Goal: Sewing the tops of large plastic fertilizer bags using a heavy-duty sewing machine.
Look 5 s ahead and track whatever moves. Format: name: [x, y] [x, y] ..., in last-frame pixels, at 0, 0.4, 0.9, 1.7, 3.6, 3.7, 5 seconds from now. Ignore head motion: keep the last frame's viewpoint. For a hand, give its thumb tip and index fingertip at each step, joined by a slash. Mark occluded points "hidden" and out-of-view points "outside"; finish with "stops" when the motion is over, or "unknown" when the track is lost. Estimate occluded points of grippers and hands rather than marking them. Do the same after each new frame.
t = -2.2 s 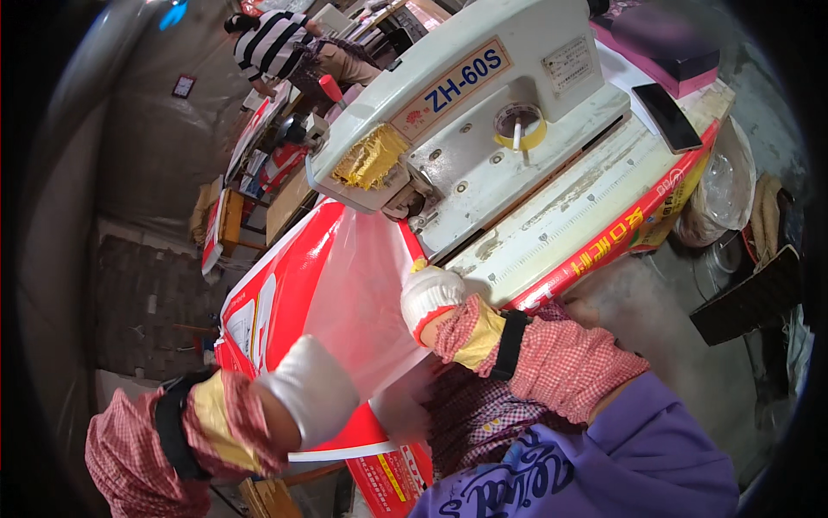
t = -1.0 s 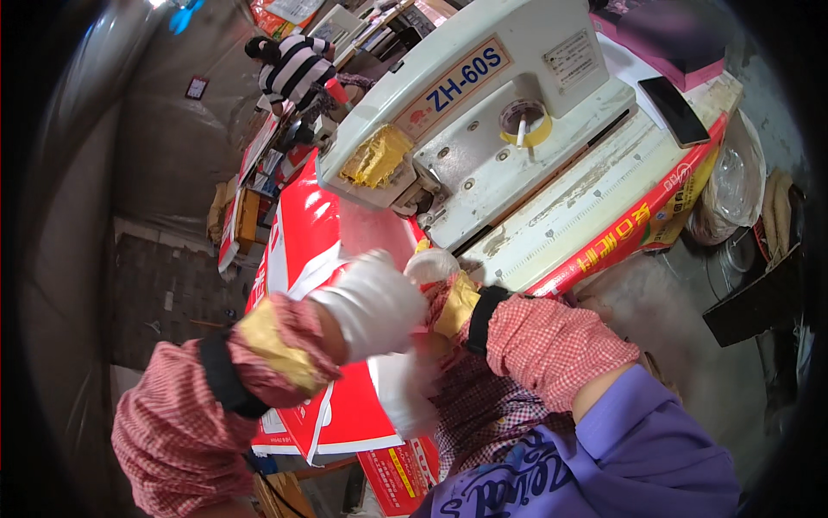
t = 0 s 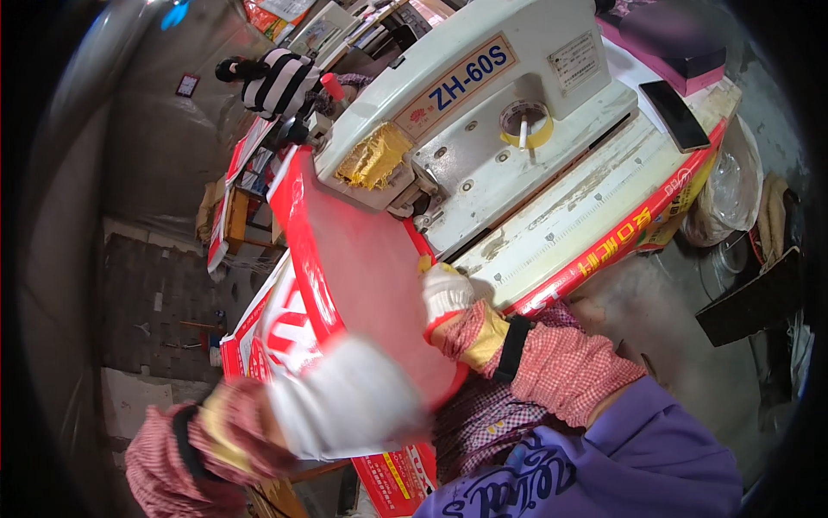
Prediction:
red and white LUXI fertilizer bag: [310, 298] [306, 291] [284, 320] [282, 299] [272, 421] [274, 418] [311, 469]
left hand: [388, 409]/[390, 399] [474, 309]/[466, 301] [415, 306]/[415, 282] [440, 359]/[437, 343] [271, 447]/[281, 432] [271, 446]/[283, 430] [439, 501]/[452, 502]
right hand: [436, 275]/[445, 271] [438, 295]/[446, 289] [452, 286]/[462, 283] [447, 281]/[453, 276] [432, 285]/[406, 266] [432, 286]/[406, 265] [417, 334]/[419, 324]

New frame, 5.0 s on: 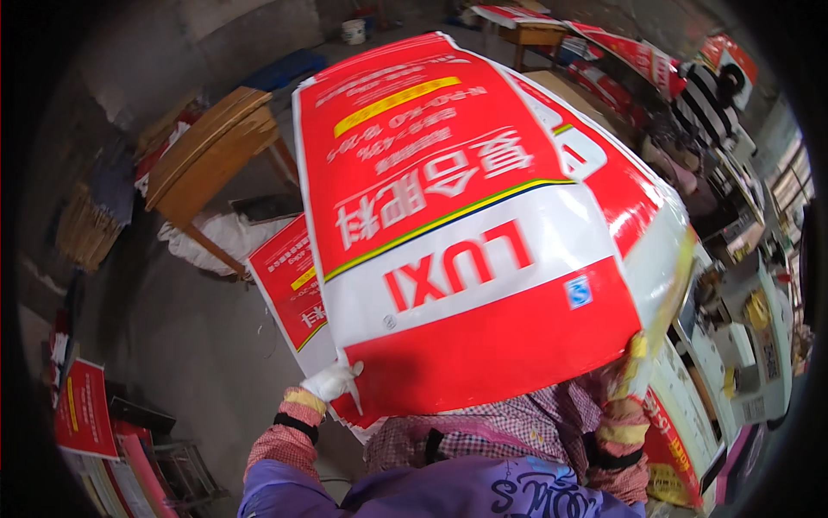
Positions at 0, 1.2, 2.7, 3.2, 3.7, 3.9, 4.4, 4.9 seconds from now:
red and white LUXI fertilizer bag: [446, 227] [358, 300] [466, 351] stops
red and white LUXI fertilizer bag: [595, 175] [595, 175] [551, 165] [569, 168] [541, 166] [566, 176] [547, 177] [538, 200]
left hand: [360, 367]/[361, 379] [320, 379]/[311, 383] [599, 273]/[592, 278] [593, 232]/[591, 226] [478, 352]/[478, 348] [585, 273]/[589, 272] [579, 267]/[593, 261] [692, 234]/[724, 224]
right hand: [643, 333]/[630, 322] [537, 338]/[515, 330] [588, 293]/[590, 290] [511, 366]/[492, 342] [659, 216]/[649, 207] [617, 242]/[625, 245] [607, 203]/[599, 198] [607, 194]/[614, 181]

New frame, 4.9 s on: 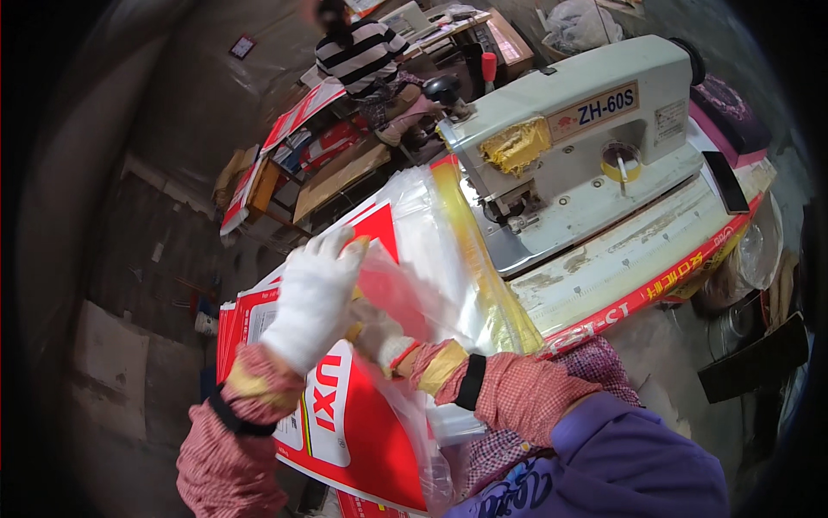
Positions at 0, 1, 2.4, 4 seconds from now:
red and white LUXI fertilizer bag: [336, 382] [326, 352] [402, 361] [422, 354]
left hand: [365, 297]/[361, 247] [296, 144]/[291, 148] [404, 167]/[399, 167] [413, 171]/[410, 164]
right hand: [337, 336]/[336, 311] [367, 476]/[348, 470] [452, 365]/[449, 345] [525, 315]/[529, 322]

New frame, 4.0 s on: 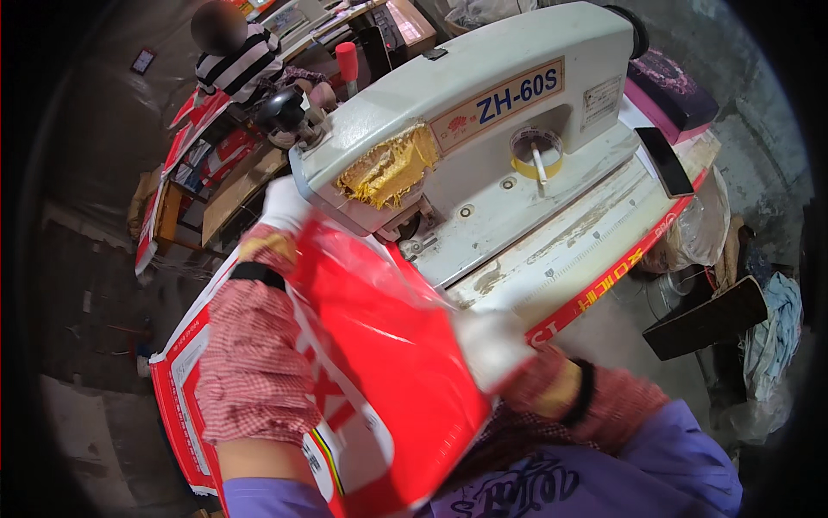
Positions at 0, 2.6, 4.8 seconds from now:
red and white LUXI fertilizer bag: [356, 376] [358, 371] [272, 264]
left hand: [315, 182]/[312, 174] [438, 504]/[434, 500] [397, 290]/[394, 286]
right hand: [455, 337]/[461, 342] [414, 284]/[423, 260] [424, 275]/[405, 266]

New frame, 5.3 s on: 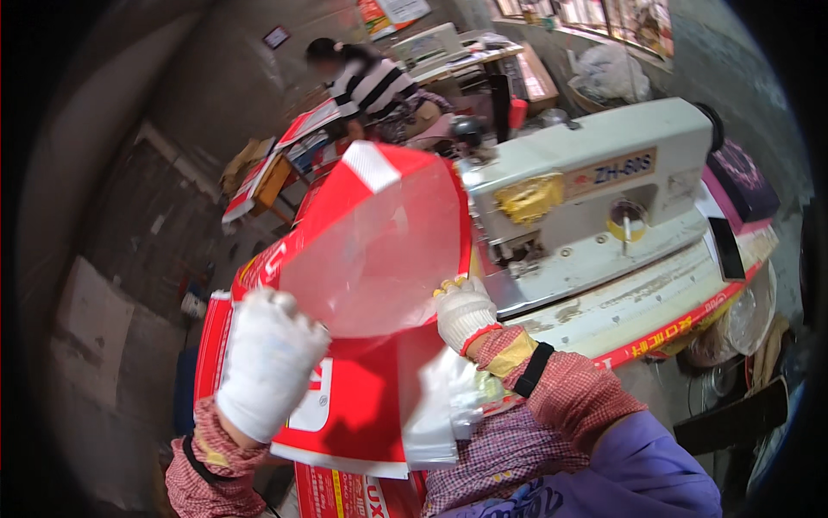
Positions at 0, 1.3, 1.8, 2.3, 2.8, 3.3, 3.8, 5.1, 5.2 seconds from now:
red and white LUXI fertilizer bag: [349, 253] [289, 421] [320, 499] [350, 499] [339, 499] [353, 513] stops
red and white LUXI fertilizer bag: [317, 388] [317, 388] [317, 388] [317, 388] [317, 388] [309, 362] [308, 359] [303, 359] [301, 357]
left hand: [311, 341]/[312, 340] outside outside outside [352, 512]/[327, 510] [408, 414]/[405, 411] [409, 404]/[405, 401] [351, 472]/[351, 469] [358, 482]/[357, 479]
right hand: [445, 312]/[441, 297] [439, 378]/[418, 375] [424, 463]/[412, 447] [377, 473]/[371, 461] [416, 492]/[418, 487] [433, 468]/[432, 469] [444, 371]/[443, 364] [367, 343]/[364, 339] [370, 315]/[365, 309]

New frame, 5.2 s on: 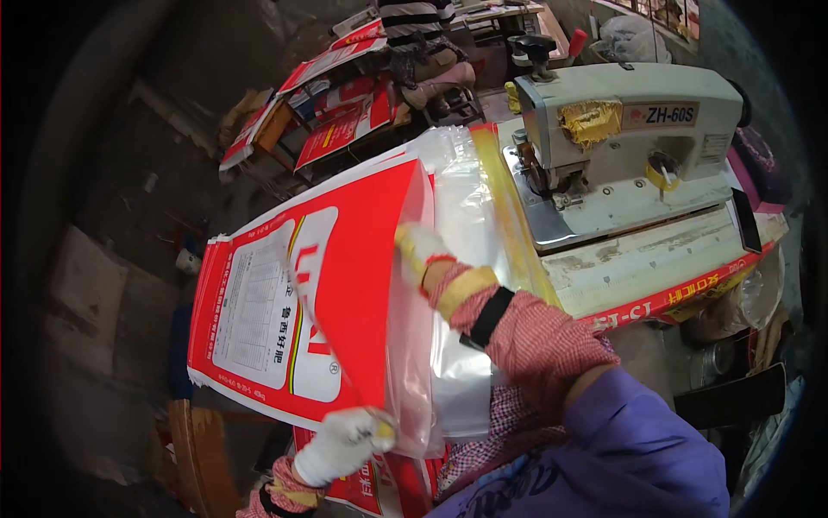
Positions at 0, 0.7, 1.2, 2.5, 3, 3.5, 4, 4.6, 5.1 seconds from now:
red and white LUXI fertilizer bag: [310, 298] [327, 320] [321, 332] [350, 304] [338, 321] [416, 359] [412, 358] [425, 353] [404, 299]
left hand: [388, 441]/[387, 438] [387, 172]/[389, 133] [383, 166]/[381, 164] [361, 74]/[345, 78] [337, 58]/[320, 64] [490, 175]/[492, 171] [493, 172]/[498, 164] [500, 196]/[501, 191] [463, 109]/[459, 103]
right hand: [397, 245]/[390, 238] [350, 266]/[366, 226] [362, 286]/[353, 274] [523, 294]/[523, 255] [479, 319]/[480, 310] [609, 354]/[598, 347] [592, 349]/[586, 323] [599, 378]/[606, 382] [538, 255]/[538, 252]

